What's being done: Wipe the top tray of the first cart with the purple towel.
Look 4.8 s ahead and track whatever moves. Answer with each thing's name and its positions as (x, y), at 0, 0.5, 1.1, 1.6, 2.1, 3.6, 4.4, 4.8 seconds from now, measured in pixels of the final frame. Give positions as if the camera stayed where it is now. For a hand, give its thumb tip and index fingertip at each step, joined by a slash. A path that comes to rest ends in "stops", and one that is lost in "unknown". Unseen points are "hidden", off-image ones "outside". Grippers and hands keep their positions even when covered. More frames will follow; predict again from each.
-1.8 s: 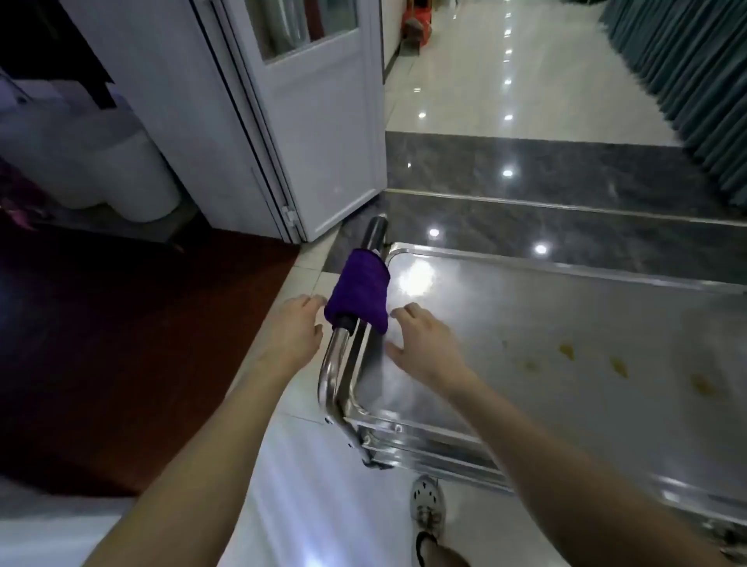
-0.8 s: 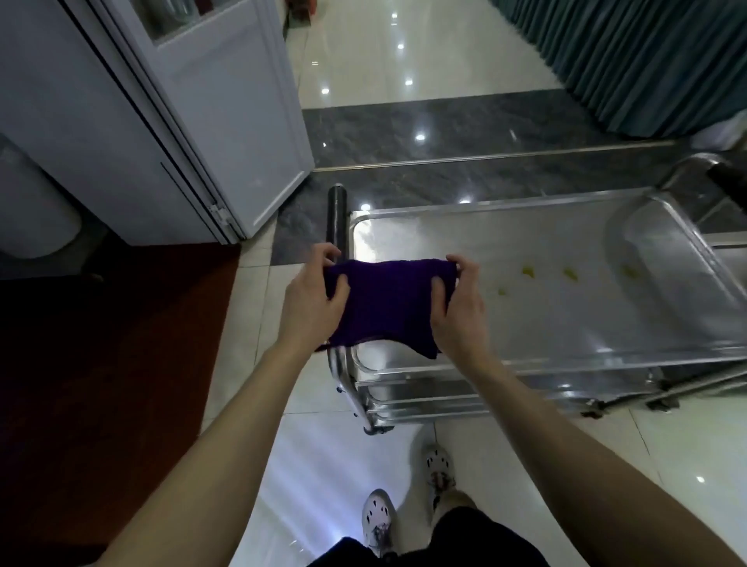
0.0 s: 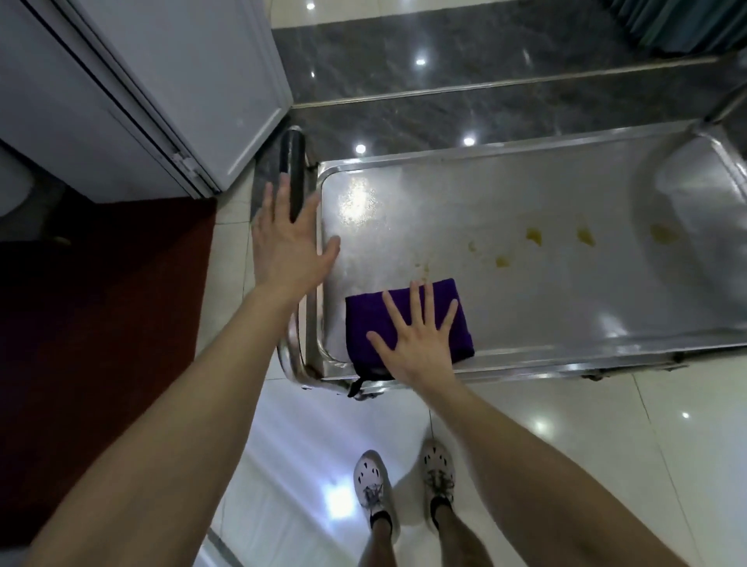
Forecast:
purple towel: (407, 330) (445, 330) (424, 186) (379, 295) (415, 231) (468, 253) (357, 223) (378, 310)
left hand: (336, 235)/(314, 190) (308, 234)/(289, 186) (303, 234)/(283, 185) (308, 221)/(286, 182) (306, 218)/(285, 177) stops
right hand: (372, 330)/(391, 290) (413, 333)/(437, 295) (391, 189)/(416, 167) (348, 308)/(371, 270) (384, 232)/(412, 207) (429, 259)/(451, 229) (324, 233)/(340, 207) (347, 333)/(355, 293)

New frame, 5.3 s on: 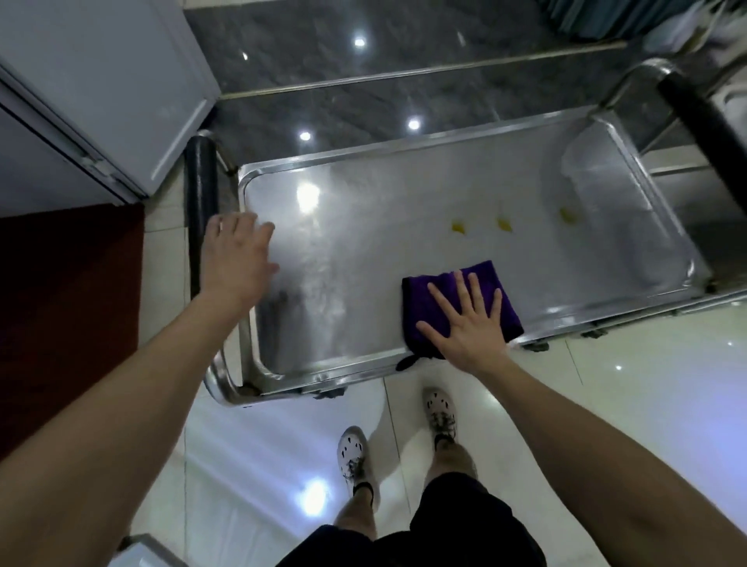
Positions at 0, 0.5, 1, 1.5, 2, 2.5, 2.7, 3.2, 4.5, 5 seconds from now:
purple towel: (460, 309) (484, 280) (422, 167) (425, 269) (489, 287) (455, 164) (400, 169) (432, 288) (544, 213) (483, 152)
left hand: (269, 265)/(260, 228) (385, 296)/(360, 230) (379, 292)/(357, 226) (375, 289)/(363, 227) (391, 296)/(364, 229) (384, 291)/(359, 222) (381, 290)/(355, 221) (376, 284)/(358, 222) (508, 261)/(475, 192) (506, 257)/(469, 190)
right hand: (424, 321)/(439, 280) (449, 298)/(459, 258) (390, 175)/(401, 150) (393, 288)/(402, 251) (455, 303)/(463, 264) (423, 169)/(435, 147) (369, 181)/(378, 156) (405, 314)/(403, 274) (540, 243)/(514, 216) (464, 169)/(459, 143)

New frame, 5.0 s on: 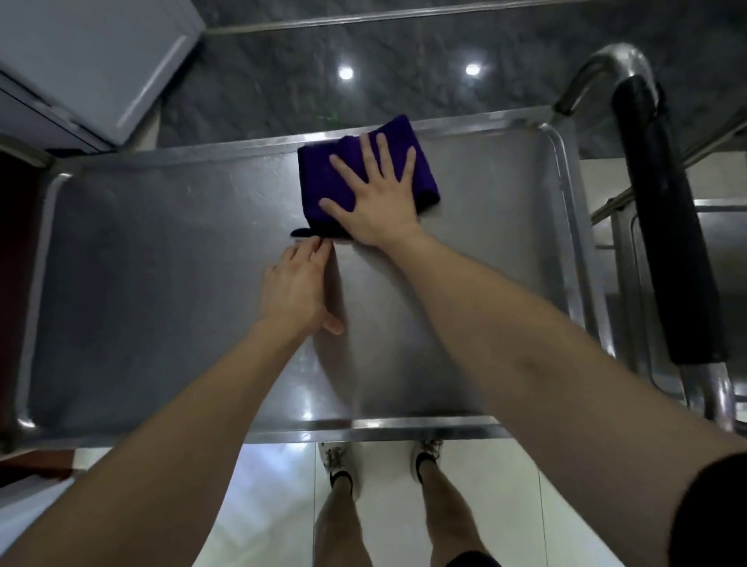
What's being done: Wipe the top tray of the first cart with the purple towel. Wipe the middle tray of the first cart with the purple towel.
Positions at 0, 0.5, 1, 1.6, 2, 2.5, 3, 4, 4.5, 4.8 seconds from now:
purple towel: (366, 175) (409, 269) (454, 338) (448, 362) (351, 276) (218, 232) (369, 275) (278, 452) outside (134, 561)
left hand: (346, 336)/(324, 232) (348, 342)/(329, 247) (348, 335)/(331, 241) (241, 385)/(216, 308) (245, 380)/(216, 302) (245, 375)/(214, 297) (247, 379)/(218, 301) (226, 442)/(218, 433) (106, 541)/(73, 528) (90, 523)/(69, 527)
right hand: (324, 201)/(339, 157) (365, 296)/(380, 247) (400, 350)/(432, 303) (388, 361)/(431, 317) (329, 310)/(320, 265) (180, 273)/(190, 230) (321, 287)/(355, 248) (345, 455)/(341, 429) (213, 549)/(212, 537) (197, 538)/(180, 541)

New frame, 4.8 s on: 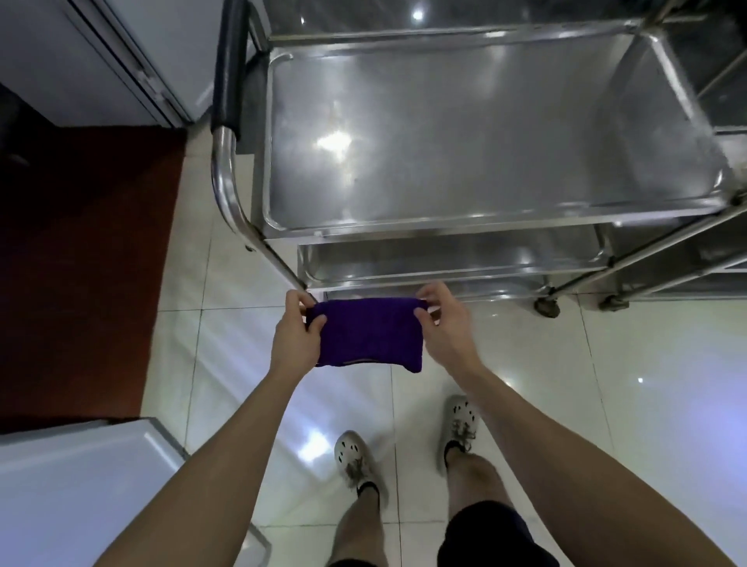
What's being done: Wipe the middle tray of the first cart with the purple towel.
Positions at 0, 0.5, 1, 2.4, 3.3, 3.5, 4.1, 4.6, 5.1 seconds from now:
purple towel: (368, 332) (358, 317) (348, 273) (336, 250) (372, 217) (336, 240) (433, 224) (351, 251) (451, 228)
left hand: (316, 315)/(310, 307) (325, 316)/(328, 300) (311, 281)/(302, 285) (292, 256)/(297, 268) (289, 252)/(293, 267) (287, 251)/(290, 264) (289, 252)/(285, 264) (282, 253)/(280, 263) (283, 253)/(282, 264)
right hand: (422, 308)/(417, 300) (387, 305)/(391, 292) (359, 270)/(366, 252) (311, 263)/(316, 237) (347, 223)/(359, 200) (314, 253)/(315, 229) (404, 227)/(419, 204) (329, 266)/(330, 240) (421, 226)/(444, 208)

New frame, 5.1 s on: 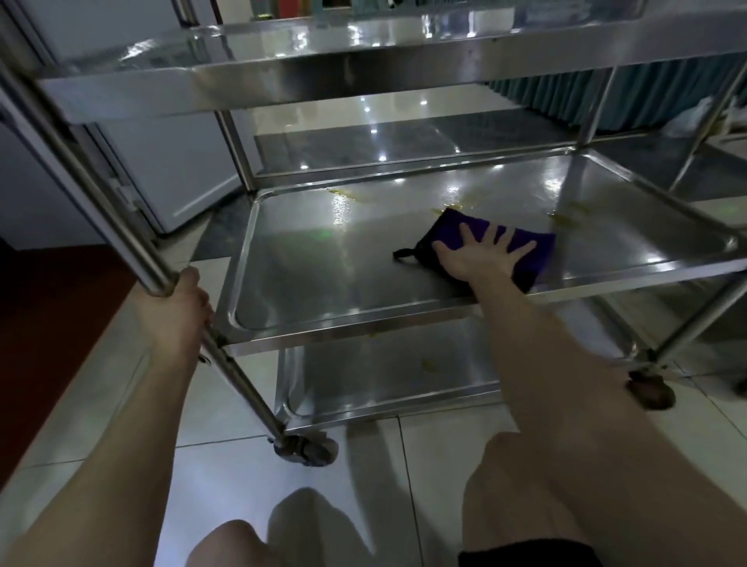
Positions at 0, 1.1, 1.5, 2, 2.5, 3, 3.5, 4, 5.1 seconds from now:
purple towel: (482, 249) (293, 278) (460, 266) (481, 264) (645, 225) (453, 240) (625, 215) (490, 229) (646, 219)
left hand: (194, 273)/(185, 287) (195, 275)/(186, 291) (198, 263)/(191, 291) (411, 262)/(397, 252) (421, 257)/(384, 245) (416, 251)/(378, 232) (417, 254)/(384, 233) (411, 252)/(377, 234) (420, 258)/(387, 235)
right hand: (436, 246)/(464, 228) (238, 293)/(265, 260) (422, 274)/(432, 250) (440, 270)/(449, 243) (608, 225)/(613, 207) (430, 251)/(420, 230) (589, 212)/(589, 198) (472, 232)/(460, 215) (616, 220)/(607, 207)

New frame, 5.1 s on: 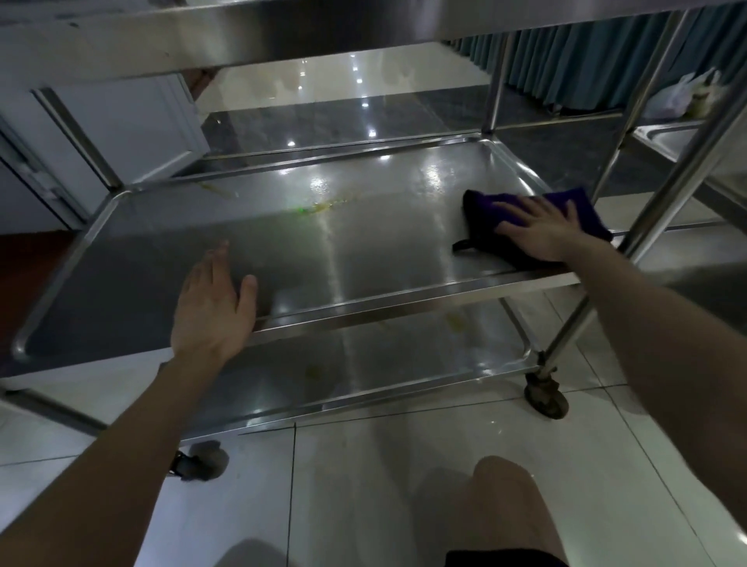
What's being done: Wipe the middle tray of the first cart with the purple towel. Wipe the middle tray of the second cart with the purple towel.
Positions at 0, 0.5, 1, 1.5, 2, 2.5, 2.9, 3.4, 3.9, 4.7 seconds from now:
purple towel: (533, 227) (329, 256) (341, 277) (237, 275) (220, 317) outside hidden hidden outside outside
left hand: (246, 276)/(220, 247) (245, 267)/(221, 242) (114, 290)/(98, 278) (106, 280)/(103, 260) (118, 292)/(122, 285) outside unknown
right hand: (498, 228)/(500, 210) (293, 271)/(291, 245) (310, 290)/(302, 264) (189, 290)/(200, 260) (192, 348)/(175, 314) outside unknown

